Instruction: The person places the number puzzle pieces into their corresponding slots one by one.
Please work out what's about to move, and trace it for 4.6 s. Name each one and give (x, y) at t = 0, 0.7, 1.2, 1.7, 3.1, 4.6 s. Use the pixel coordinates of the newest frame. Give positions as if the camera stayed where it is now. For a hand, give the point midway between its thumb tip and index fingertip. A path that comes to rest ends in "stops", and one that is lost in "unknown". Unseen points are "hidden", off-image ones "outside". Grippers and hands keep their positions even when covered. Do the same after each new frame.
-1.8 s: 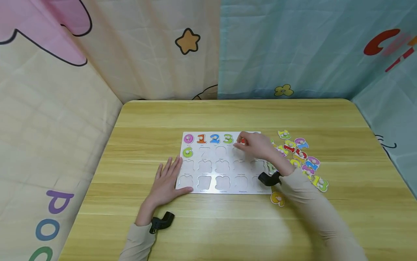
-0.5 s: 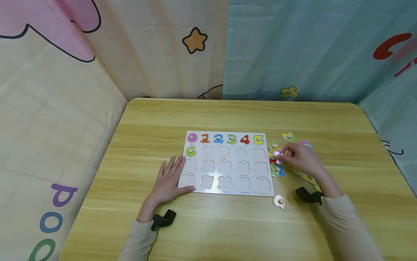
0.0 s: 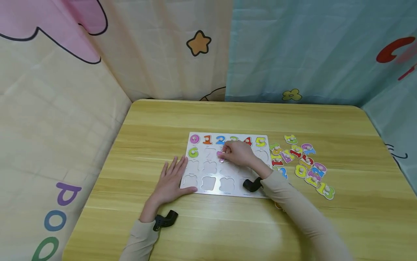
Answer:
pink number 7 puzzle piece: (222, 155) (209, 152) stops
yellow number 8 puzzle piece: (300, 171) (300, 171) (300, 171) hidden hidden (225, 152)
right hand: (221, 155) (209, 152) (210, 153) (259, 154) (277, 164) (222, 154)

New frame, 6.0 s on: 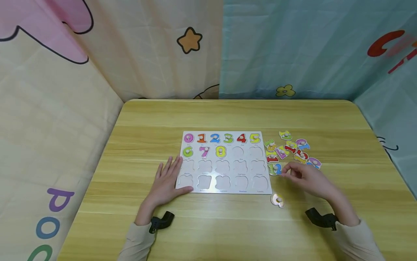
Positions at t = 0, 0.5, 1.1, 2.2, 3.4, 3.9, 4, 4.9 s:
orange number 9 puzzle piece: (277, 200) (276, 200) (278, 198) (237, 150) stops
right hand: (282, 177) (275, 201) (279, 201) (235, 153) (249, 144) (290, 144) (300, 145) (327, 166)

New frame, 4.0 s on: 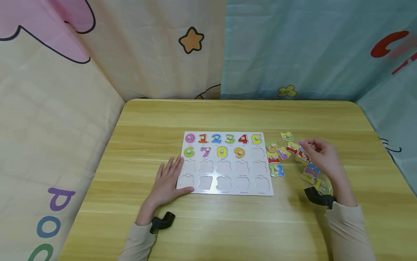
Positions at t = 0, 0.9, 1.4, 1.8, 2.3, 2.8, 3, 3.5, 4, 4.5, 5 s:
blue and pink number 10 puzzle piece: (304, 145) (304, 145) (304, 145) (304, 145) (303, 145) (293, 147) (272, 150) (256, 152) stops
right hand: (302, 146) (329, 168) (316, 162) (307, 149) (304, 146) (296, 147) (276, 150) (256, 154) (256, 154) (262, 152) (302, 149)

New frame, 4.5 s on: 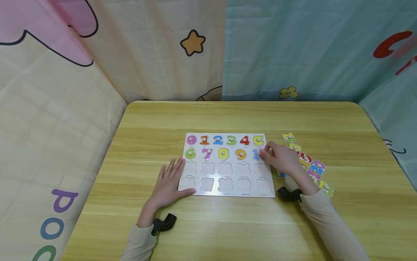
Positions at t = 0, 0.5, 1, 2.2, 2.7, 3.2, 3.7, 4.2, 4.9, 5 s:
yellow and red number 11 puzzle piece: (275, 159) (275, 159) (275, 159) (274, 159) (212, 168) (190, 168) stops
right hand: (264, 154) (304, 151) (316, 161) (275, 159) (213, 170) (190, 169) (187, 169) (187, 169) (236, 155) (247, 155)

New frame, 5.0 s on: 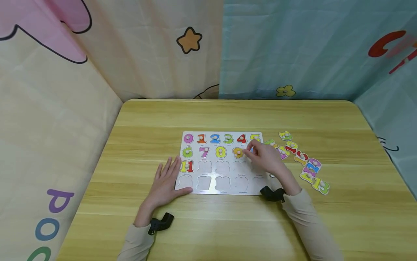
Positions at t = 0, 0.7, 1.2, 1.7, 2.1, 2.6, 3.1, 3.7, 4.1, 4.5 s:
green and blue number 12 puzzle piece: (276, 171) (276, 171) (275, 169) (252, 167) (219, 168) (205, 167) stops
right hand: (244, 154) (276, 172) (275, 170) (253, 168) (218, 171) (203, 168) (203, 168) (203, 168) (212, 162) (252, 150)

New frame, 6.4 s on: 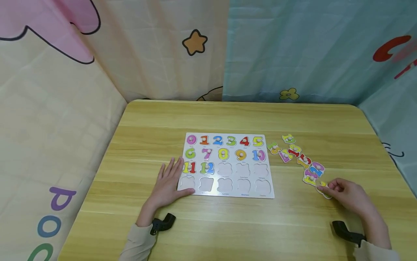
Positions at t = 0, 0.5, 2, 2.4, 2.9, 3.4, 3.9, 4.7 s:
yellow and green number 13 puzzle piece: (324, 189) (293, 177) (224, 168) stops
yellow and purple number 14 puzzle piece: (311, 178) (311, 178) (311, 178) (311, 178) (309, 177) (307, 177) (307, 177) (244, 168)
right hand: (326, 191) (293, 179) (223, 171) (238, 168) (303, 169) (312, 179) (311, 178) (248, 172)

